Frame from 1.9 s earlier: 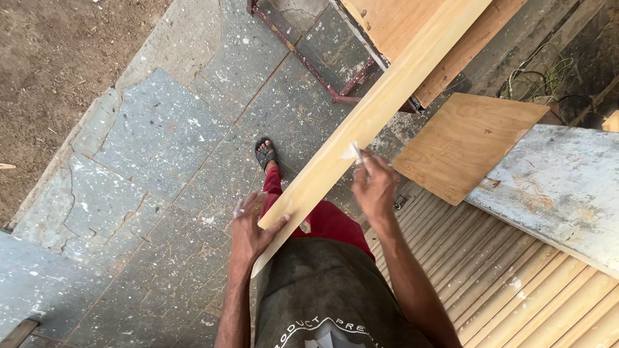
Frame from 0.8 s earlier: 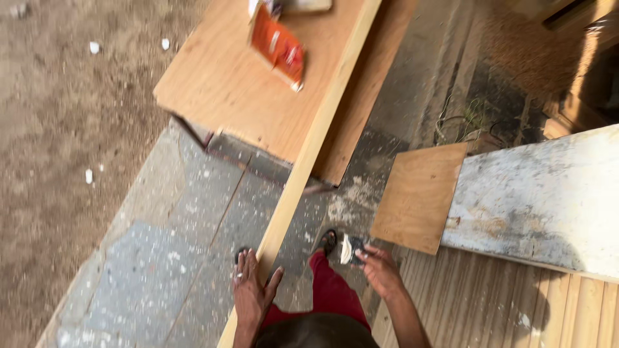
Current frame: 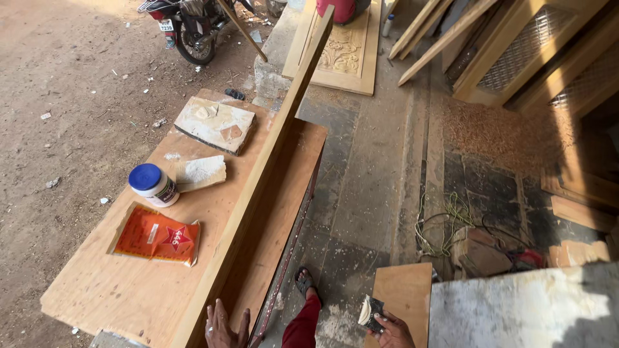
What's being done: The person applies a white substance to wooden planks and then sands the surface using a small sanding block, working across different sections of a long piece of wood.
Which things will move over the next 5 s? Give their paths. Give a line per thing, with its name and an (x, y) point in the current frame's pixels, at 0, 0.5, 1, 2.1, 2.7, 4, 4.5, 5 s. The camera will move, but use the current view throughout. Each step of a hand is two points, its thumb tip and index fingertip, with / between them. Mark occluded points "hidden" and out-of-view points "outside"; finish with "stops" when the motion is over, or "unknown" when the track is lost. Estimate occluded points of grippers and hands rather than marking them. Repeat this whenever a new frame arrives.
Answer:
long carved wooden plank: (253, 191) (263, 166) (285, 156) (303, 129) (285, 131) (302, 113) (292, 178) (289, 199)
small metal putty scraper: (371, 312) (412, 175) (383, 110) (343, 86) (303, 63) (305, 58) (307, 58) (293, 72)
left hand: (248, 310)/(218, 297) (269, 177)/(242, 173) (292, 179)/(265, 179) (307, 152)/(273, 142) (292, 153)/(260, 143) (296, 153)/(289, 148) (311, 164)/(294, 166) (303, 202)/(287, 210)
right hand: (376, 311)/(373, 302) (416, 177)/(416, 173) (388, 108)/(385, 108) (346, 81)/(340, 90) (306, 63)/(303, 65) (309, 58)/(306, 60) (308, 56)/(307, 55) (294, 69)/(290, 70)

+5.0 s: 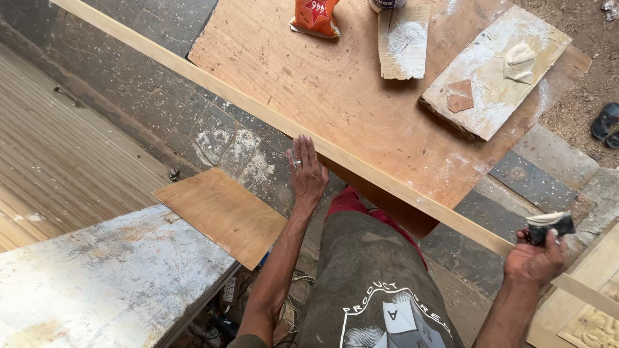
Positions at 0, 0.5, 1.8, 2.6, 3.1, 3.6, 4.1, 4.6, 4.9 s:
long carved wooden plank: (324, 147) (320, 146) (280, 122) (295, 131) (290, 125) (314, 138) (323, 147) (325, 146) (320, 144)
small metal putty scraper: (549, 226) (453, 204) (315, 152) (361, 169) (302, 134) (380, 191) (367, 188) (402, 187) (372, 179)
left hand: (319, 163)/(306, 139) (329, 170)/(336, 151) (228, 107)/(234, 77) (224, 110)/(230, 79) (230, 104)/(231, 80) (227, 103)/(229, 77) (227, 109)/(228, 82) stops
right hand: (555, 231)/(559, 223) (455, 210)/(458, 201) (313, 168)/(315, 152) (357, 175)/(363, 172) (294, 146)/(304, 139) (379, 192)/(379, 191) (358, 194)/(363, 188) (399, 192)/(406, 190) (372, 185)/(375, 185)

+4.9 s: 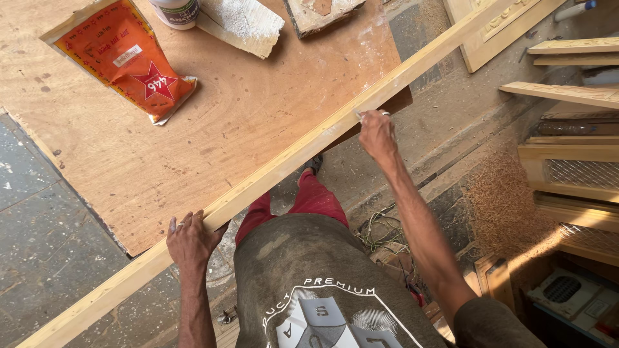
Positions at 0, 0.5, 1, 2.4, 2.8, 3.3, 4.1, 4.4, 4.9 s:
long carved wooden plank: (305, 149) (304, 151) (230, 208) (173, 232) (178, 230) (184, 222) (196, 208) (198, 204) (204, 207)
small metal putty scraper: (360, 116) (358, 147) (322, 174) (223, 288) (188, 309) (183, 278) (204, 228) (218, 194) (218, 209)
left hand: (230, 226)/(201, 212) (229, 228)/(200, 212) (228, 234)/(185, 209) (33, 327)/(33, 319) (38, 343)/outside outside outside outside outside
right hand: (366, 118)/(366, 115) (362, 150)/(358, 144) (325, 172)/(319, 164) (231, 293)/(225, 281) (195, 313)/(189, 300) (190, 281)/(190, 278) (211, 235)/(212, 226) (222, 198)/(225, 194) (216, 215)/(217, 209)

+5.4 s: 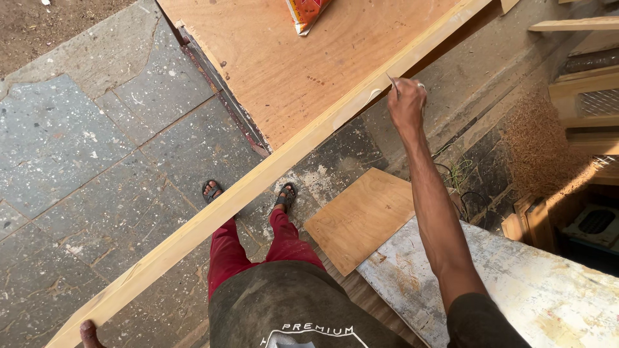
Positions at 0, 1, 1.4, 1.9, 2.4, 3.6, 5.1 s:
long carved wooden plank: (343, 110) (335, 123) (326, 129) (311, 139) (291, 148) (246, 196) (227, 203)
small metal putty scraper: (393, 83) (320, 166) (321, 135) (278, 188) (271, 182) (194, 242) (80, 342)
left hand: (85, 316)/(33, 340) (85, 325)/(55, 339) (79, 336)/(57, 341) (77, 337)/(48, 342) (62, 344)/(42, 342) outside/(47, 347) outside/(53, 332)
right hand: (395, 87)/(395, 79) (324, 176)/(324, 165) (329, 142)/(326, 136) (282, 197)/(281, 185) (283, 192)/(274, 182) (202, 249)/(197, 239) outside/(84, 343)

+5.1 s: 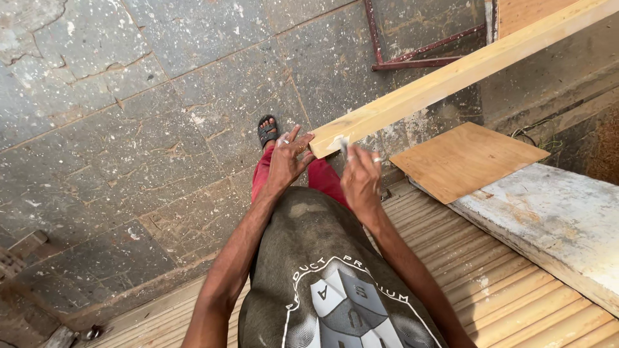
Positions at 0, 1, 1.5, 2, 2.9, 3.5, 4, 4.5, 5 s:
long carved wooden plank: (479, 65) (550, 47) outside outside outside outside outside outside outside
small metal putty scraper: (344, 147) (404, 177) (483, 186) (541, 136) outside outside outside outside outside
left hand: (312, 156)/(312, 136) (297, 112)/(278, 85) (411, 120)/(406, 73) (518, 52)/(520, 7) outside outside outside outside outside
right hand: (350, 161)/(351, 148) (409, 185)/(408, 178) (492, 191)/(484, 187) (559, 133)/(551, 127) outside outside outside outside outside

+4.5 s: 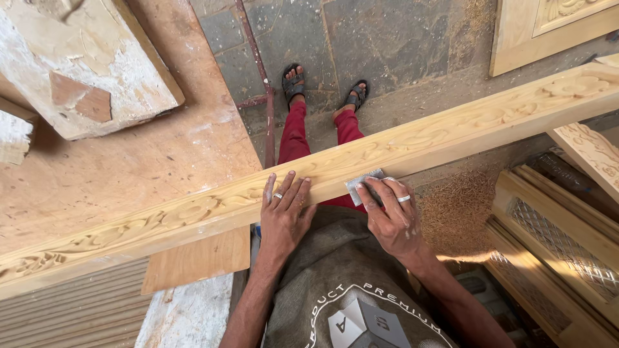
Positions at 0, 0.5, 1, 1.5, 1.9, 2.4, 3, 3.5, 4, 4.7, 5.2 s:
long carved wooden plank: (266, 193) (264, 194) (267, 192) (278, 201) (370, 253) (401, 263) (400, 224) (356, 218) (348, 239) (328, 237) (347, 231)
small metal putty scraper: (365, 186) (366, 190) (340, 189) (475, 223) (537, 242) (584, 174) (573, 142) (573, 118) (496, 158) (444, 179) (582, 181)
left hand: (312, 205)/(307, 181) (314, 204)/(307, 180) (314, 205)/(309, 180) (404, 202)/(393, 164) (421, 203)/(432, 171) (365, 195)/(354, 158) (316, 198)/(288, 163) (257, 214)/(247, 193) (262, 220)/(250, 189) (265, 218)/(250, 188) (295, 210)/(252, 179)
right hand: (369, 197)/(360, 186) (373, 195)/(371, 185) (349, 204)/(349, 187) (478, 227)/(482, 218) (539, 248)/(544, 240) (583, 181)/(582, 171) (570, 152)/(582, 140) (566, 133)/(574, 118) (495, 168)/(503, 156) (454, 185)/(450, 173) (583, 186)/(585, 179)

